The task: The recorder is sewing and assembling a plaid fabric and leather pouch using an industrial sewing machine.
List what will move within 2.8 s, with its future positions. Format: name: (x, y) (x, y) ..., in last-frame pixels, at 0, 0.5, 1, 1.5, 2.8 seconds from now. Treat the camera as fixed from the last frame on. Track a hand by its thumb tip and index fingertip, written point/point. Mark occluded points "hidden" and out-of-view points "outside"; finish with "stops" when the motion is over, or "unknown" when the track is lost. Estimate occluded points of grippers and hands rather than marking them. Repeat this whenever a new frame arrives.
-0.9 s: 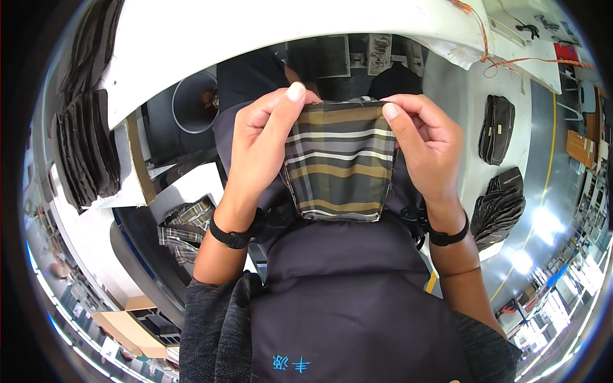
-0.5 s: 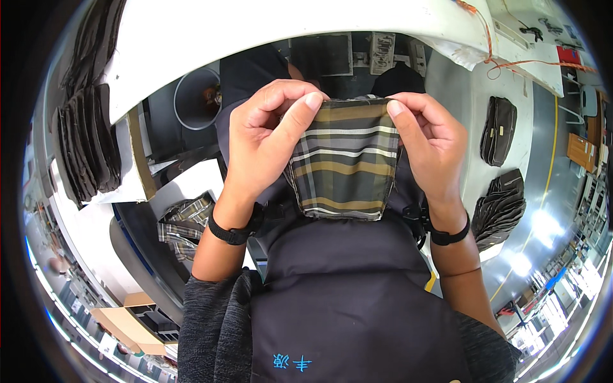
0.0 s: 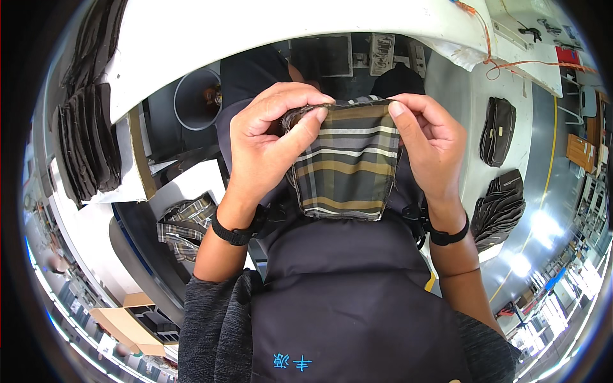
plaid fabric pouch: (345, 159) (346, 167) (346, 167) (345, 164) (261, 88)
left hand: (318, 116)/(323, 101) (324, 112)/(328, 101) (322, 110)/(329, 103) (328, 112)/(331, 100) (330, 164)/(354, 135)
right hand: (392, 110)/(389, 103) (395, 117)/(391, 109) (396, 120)/(394, 113) (391, 120)/(390, 115) (356, 115)/(339, 89)

